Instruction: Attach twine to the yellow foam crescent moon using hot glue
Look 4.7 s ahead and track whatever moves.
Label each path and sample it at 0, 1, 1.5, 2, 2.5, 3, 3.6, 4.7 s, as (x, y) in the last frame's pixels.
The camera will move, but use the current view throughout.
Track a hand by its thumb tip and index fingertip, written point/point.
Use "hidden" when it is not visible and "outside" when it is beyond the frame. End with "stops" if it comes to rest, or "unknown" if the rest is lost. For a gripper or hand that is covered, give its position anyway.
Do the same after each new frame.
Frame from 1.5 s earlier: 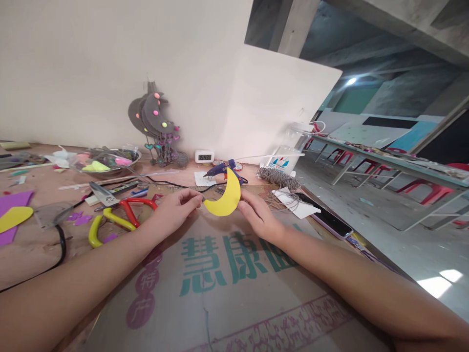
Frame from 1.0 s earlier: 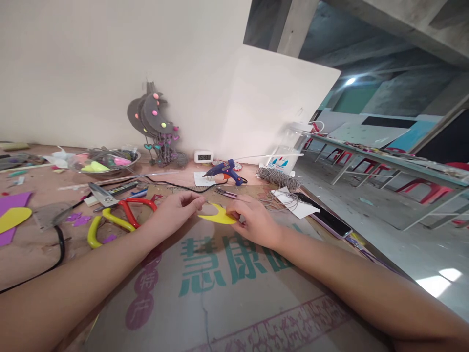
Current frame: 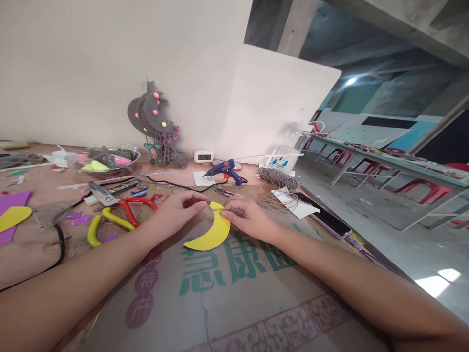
yellow foam crescent moon: (217, 234) (216, 235) (216, 236) (217, 237) (217, 235) (215, 234) (215, 234) (210, 225)
short piece of twine: (215, 209) (216, 211) (215, 211) (216, 211) (216, 210) (216, 210) (215, 210) (204, 221)
left hand: (208, 204)/(208, 203) (208, 204)/(209, 204) (207, 204)/(210, 204) (208, 204)/(208, 205) (207, 203)/(207, 202) (209, 204)/(210, 201) (207, 204)/(208, 204) (200, 197)/(201, 203)
right hand: (222, 213)/(223, 218) (222, 214)/(229, 223) (222, 215)/(229, 224) (221, 214)/(228, 223) (222, 214)/(228, 223) (222, 214)/(230, 223) (221, 214)/(228, 223) (238, 190)/(236, 187)

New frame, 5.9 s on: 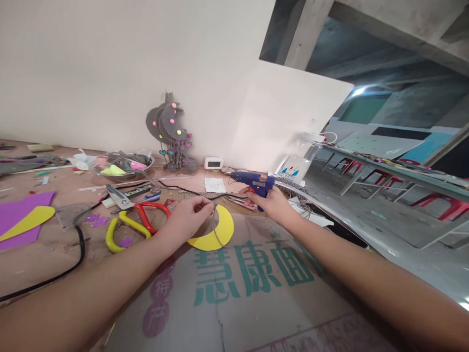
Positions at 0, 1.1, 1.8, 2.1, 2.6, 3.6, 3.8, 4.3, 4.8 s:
blue hot glue gun: (255, 182) (254, 213) (253, 213) (253, 213) (253, 213) (254, 212) (254, 211) (259, 204) (239, 176)
right hand: (247, 193)/(244, 194) (248, 218)/(248, 217) (247, 219)/(247, 216) (247, 219)/(247, 217) (247, 219)/(247, 217) (248, 218)/(251, 220) (248, 218)/(252, 220) (253, 209)/(252, 212) (238, 181)/(238, 179)

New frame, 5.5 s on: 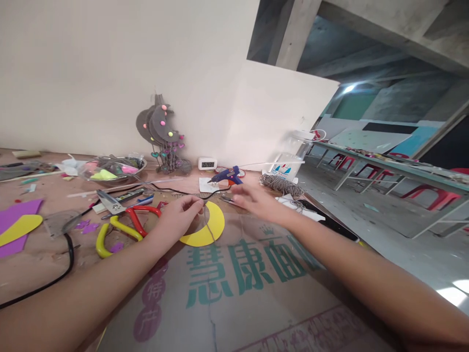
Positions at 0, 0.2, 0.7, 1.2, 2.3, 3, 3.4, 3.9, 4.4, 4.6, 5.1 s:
yellow foam crescent moon: (213, 230) (211, 223) (211, 226) (210, 224) (212, 242) (216, 245) (217, 248) (219, 250) (221, 255) (221, 253) (219, 242)
short piece of twine: (207, 225) (206, 218) (208, 219) (208, 218) (216, 220) (217, 217) (218, 217) (218, 216) (220, 218) (219, 216) hidden
right hand: (235, 199)/(233, 194) (223, 238)/(226, 222) (229, 230)/(226, 223) (224, 245)/(227, 236) (222, 227)/(217, 200) (226, 213)/(226, 215) (229, 213)/(229, 216) (227, 213)/(228, 215) (226, 213)/(226, 215) (229, 211)/(224, 212) (226, 217)/(230, 226)

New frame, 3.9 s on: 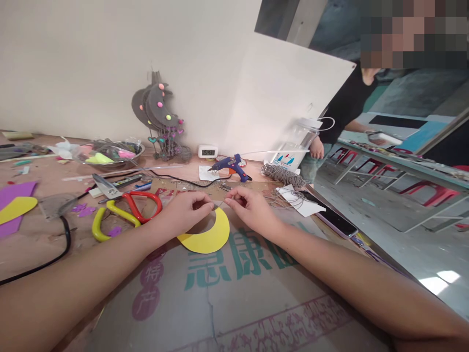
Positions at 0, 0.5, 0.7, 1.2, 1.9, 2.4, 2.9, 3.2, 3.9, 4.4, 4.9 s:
yellow foam crescent moon: (218, 237) (220, 241) (220, 239) (219, 228) (222, 232) (223, 231) (217, 231) (216, 231) (218, 237) (218, 233) (216, 223)
left hand: (212, 204)/(211, 213) (214, 207)/(213, 215) (214, 205)/(212, 213) (212, 197)/(210, 206) (212, 199)/(213, 200) (211, 199)/(213, 200) (211, 201)/(215, 201) (212, 202)/(217, 204) (214, 206)/(219, 210) (213, 203)/(217, 204) (208, 193)/(209, 194)
right hand: (227, 200)/(228, 202) (227, 200)/(226, 202) (230, 198)/(224, 199) (226, 204)/(230, 213) (225, 203)/(233, 215) (227, 201)/(234, 214) (231, 198)/(228, 192) (224, 207)/(219, 199) (224, 205)/(225, 208) (229, 199)/(223, 198) (224, 206)/(227, 214)

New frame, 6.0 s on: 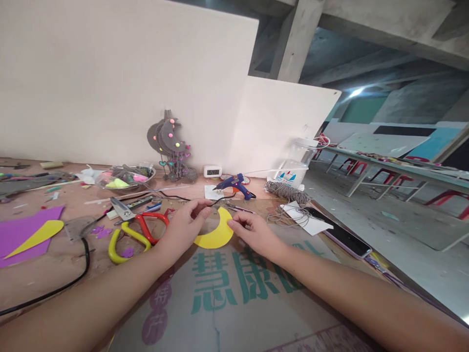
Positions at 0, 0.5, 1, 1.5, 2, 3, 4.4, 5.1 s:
yellow foam crescent moon: (222, 234) (227, 243) (226, 244) (226, 244) (226, 246) (231, 246) (229, 243) (229, 230)
left hand: (210, 209)/(212, 205) (208, 207)/(212, 205) (212, 215)/(216, 212) (212, 215)/(215, 210) (212, 215)/(214, 214) (212, 215)/(214, 218) (212, 213)/(212, 218) (209, 208)/(212, 211)
right hand: (229, 222)/(236, 231) (231, 219)/(236, 229) (230, 219)/(235, 230) (228, 221)/(235, 232) (228, 222)/(234, 233) (229, 221)/(236, 231) (229, 220)/(235, 230) (232, 217)/(235, 220)

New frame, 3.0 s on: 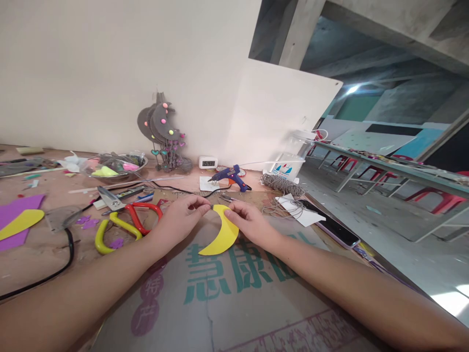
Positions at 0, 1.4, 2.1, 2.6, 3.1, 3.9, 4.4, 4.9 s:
yellow foam crescent moon: (226, 237) (225, 233) (225, 220) (224, 210) (224, 213) (226, 210) (231, 207) (231, 208)
right hand: (225, 211)/(231, 221) (225, 210)/(230, 220) (228, 207)/(231, 210) (237, 215)/(231, 215) (235, 217)/(229, 217) (227, 225)/(229, 216) (234, 200)/(233, 206) (232, 203)/(231, 208)

